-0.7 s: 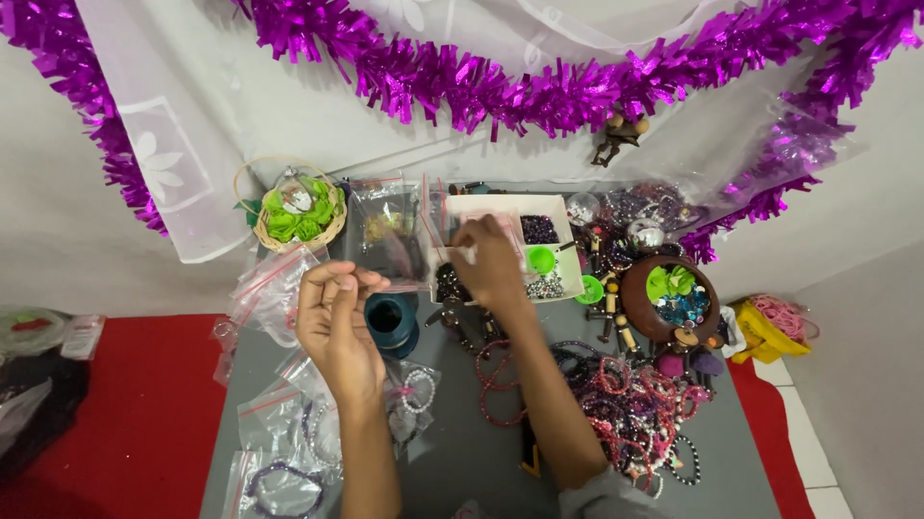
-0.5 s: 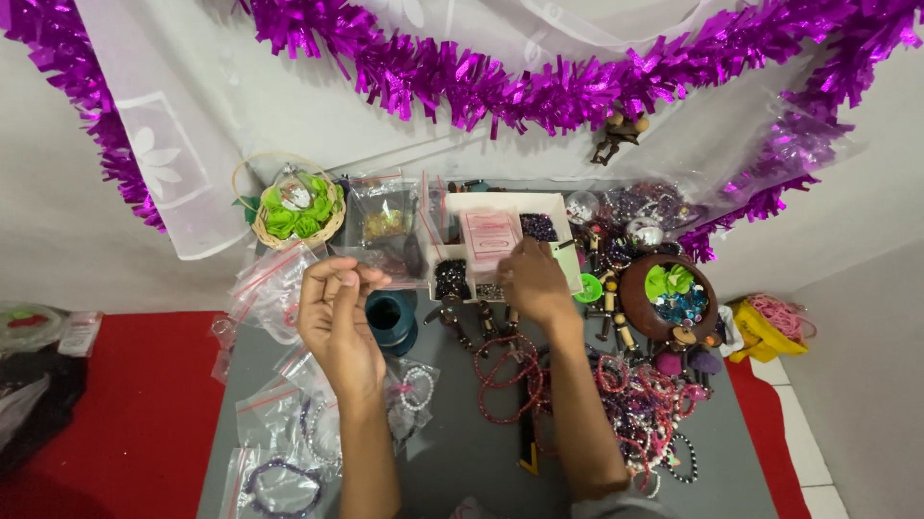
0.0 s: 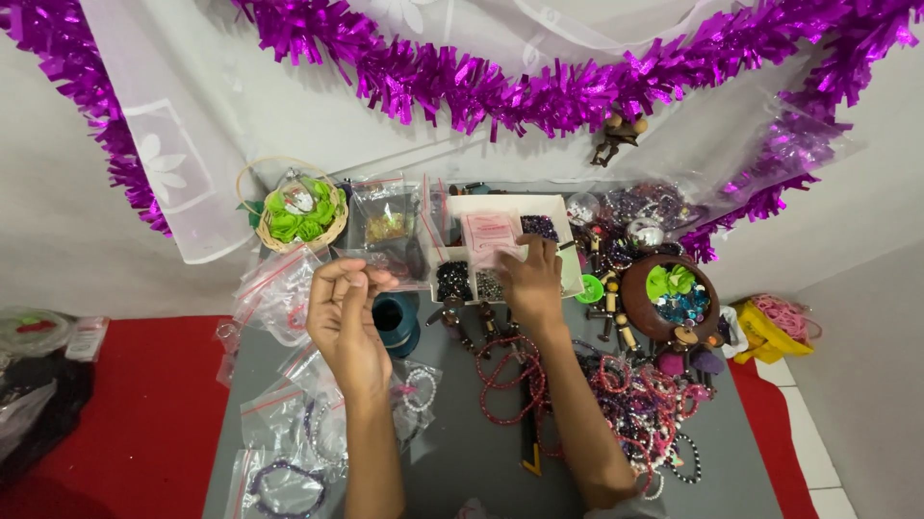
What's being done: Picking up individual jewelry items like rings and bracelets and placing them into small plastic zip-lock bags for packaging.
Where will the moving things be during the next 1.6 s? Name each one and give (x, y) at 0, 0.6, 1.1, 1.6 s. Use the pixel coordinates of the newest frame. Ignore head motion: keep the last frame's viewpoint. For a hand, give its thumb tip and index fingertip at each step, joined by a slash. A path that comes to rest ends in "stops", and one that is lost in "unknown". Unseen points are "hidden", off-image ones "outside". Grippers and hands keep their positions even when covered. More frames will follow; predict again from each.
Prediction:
small clear zip-lock bag with red seal: (492, 245) (500, 266) (498, 263) (502, 282)
left hand: (358, 276)/(359, 266) (409, 270)/(409, 253) (464, 286)/(459, 270) (490, 290)/(485, 282)
right hand: (501, 271)/(500, 264) (524, 261)/(508, 257) (565, 253)/(549, 242) (503, 296)/(511, 288)

